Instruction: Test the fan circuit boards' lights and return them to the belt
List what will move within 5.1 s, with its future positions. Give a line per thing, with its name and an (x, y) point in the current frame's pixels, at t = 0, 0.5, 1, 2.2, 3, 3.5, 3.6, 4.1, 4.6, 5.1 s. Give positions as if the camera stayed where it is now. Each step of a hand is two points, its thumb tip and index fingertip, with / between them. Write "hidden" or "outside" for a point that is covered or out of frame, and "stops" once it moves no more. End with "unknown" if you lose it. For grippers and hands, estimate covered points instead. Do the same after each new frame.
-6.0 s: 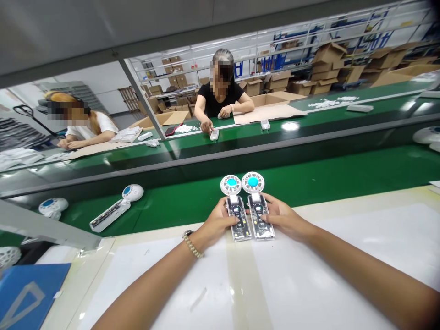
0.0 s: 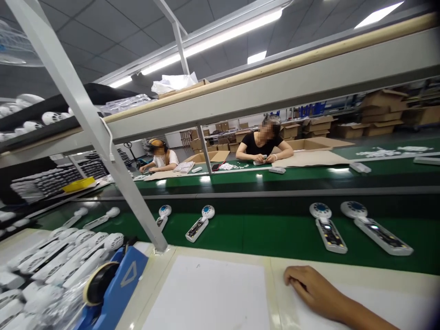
white handheld fan with exposed circuit board: (328, 229) (328, 229) hidden (273, 237) stops
white handheld fan with exposed circuit board: (377, 229) (377, 229) (342, 222) (289, 227) stops
right hand: (295, 282)/(289, 291) (299, 283)/(285, 286) (345, 225)/(349, 219) (291, 238)/(289, 226) (291, 242)/(286, 229) stops

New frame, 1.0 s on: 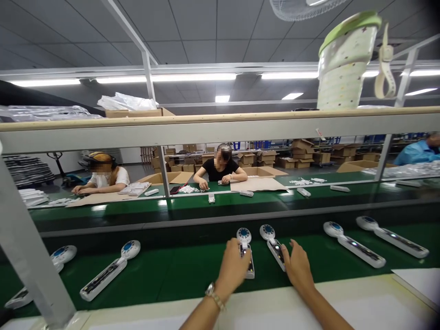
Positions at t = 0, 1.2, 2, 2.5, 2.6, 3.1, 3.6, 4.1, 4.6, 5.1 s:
white handheld fan with exposed circuit board: hidden (223, 272) (222, 274) (223, 276) (222, 274) (223, 276) (222, 274) (222, 276) (222, 280) (221, 298)
white handheld fan with exposed circuit board: (275, 247) (231, 262) (229, 261) (230, 263) (230, 262) (232, 263) (232, 263) (232, 265) (235, 272) (236, 290)
right hand: (282, 248)/(285, 242) (238, 270)/(238, 256) (238, 275)/(235, 260) (238, 273)/(234, 261) (237, 272)/(234, 261) (238, 274)/(235, 260) (237, 273)/(234, 260) (237, 274)/(235, 260) (239, 281)/(236, 263) (240, 299)/(237, 274)

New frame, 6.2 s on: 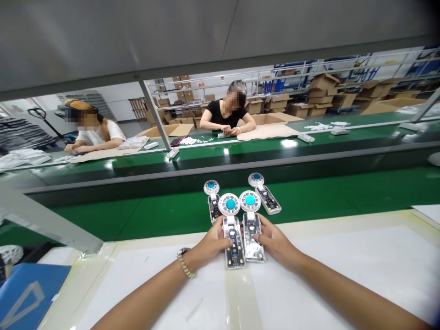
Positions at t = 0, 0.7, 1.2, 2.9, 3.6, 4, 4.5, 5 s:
white handheld fan with exposed circuit board: (232, 232) (231, 232) (230, 234) (128, 219) stops
white handheld fan with exposed circuit board: (252, 228) (252, 228) (251, 229) (139, 209) stops
white handheld fan with exposed circuit board: (213, 202) (213, 202) (213, 202) (132, 215) (221, 231) stops
white handheld fan with exposed circuit board: (265, 193) (265, 193) (265, 193) (188, 212) (243, 221) (244, 225) stops
left hand: (238, 241)/(236, 220) (237, 246)/(237, 221) (237, 245)/(236, 220) (147, 208)/(141, 212) (229, 233)/(227, 220) (227, 238)/(226, 220) stops
right hand: (253, 234)/(248, 214) (254, 238)/(248, 213) (255, 237)/(248, 214) (186, 214)/(189, 217) (245, 224)/(244, 209) (245, 229)/(242, 214) stops

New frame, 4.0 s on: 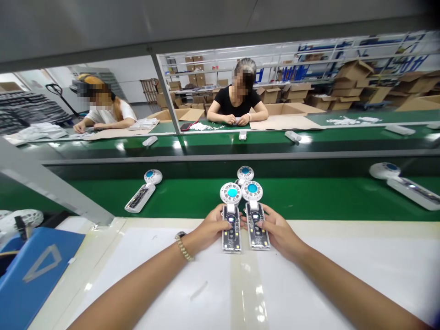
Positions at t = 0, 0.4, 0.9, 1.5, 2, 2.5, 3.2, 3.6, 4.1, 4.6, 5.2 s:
white handheld fan with exposed circuit board: (231, 219) (232, 220) (232, 221) (232, 221) (232, 222) (232, 220) (232, 222) (232, 221) (233, 220) (232, 222) (189, 200)
white handheld fan with exposed circuit board: (256, 216) (254, 218) (253, 219) (252, 219) (252, 221) (252, 220) (250, 220) (251, 220) (280, 228) (290, 207) (298, 190)
left hand: (236, 228)/(235, 209) (238, 228)/(236, 210) (239, 229)/(236, 210) (239, 231)/(235, 213) (238, 234)/(236, 211) (238, 235)/(235, 211) (240, 234)/(235, 211) (239, 236)/(236, 212) (239, 236)/(238, 212) (238, 237)/(236, 211) (185, 180)/(194, 190)
right hand: (256, 220)/(253, 205) (256, 223)/(253, 205) (255, 223)/(253, 206) (255, 224)/(254, 206) (256, 228)/(253, 206) (256, 227)/(252, 206) (255, 227)/(252, 206) (256, 225)/(253, 206) (288, 195)/(269, 213) unknown

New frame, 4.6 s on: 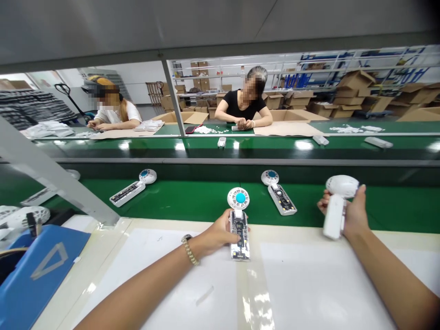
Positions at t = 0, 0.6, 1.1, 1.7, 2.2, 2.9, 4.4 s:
white handheld fan with exposed circuit board: (239, 225) (193, 202) outside stops
white handheld fan with exposed circuit board: (315, 209) (316, 195) stops
white handheld fan with exposed circuit board: (278, 192) (278, 192) (243, 195) (234, 211) (240, 219) (237, 232) (237, 234)
left hand: (245, 241)/(243, 215) (191, 181)/(200, 192) (225, 209)/(224, 189) (229, 217)/(236, 212) (232, 223)/(242, 216) (227, 213)/(237, 199) (226, 212)/(236, 200)

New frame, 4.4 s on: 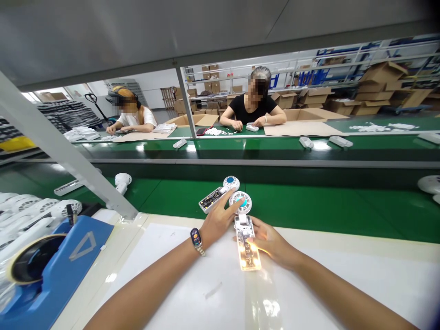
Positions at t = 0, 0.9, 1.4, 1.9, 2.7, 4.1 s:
left hand: (235, 211)/(244, 200) (182, 232)/(174, 208) outside outside outside unknown

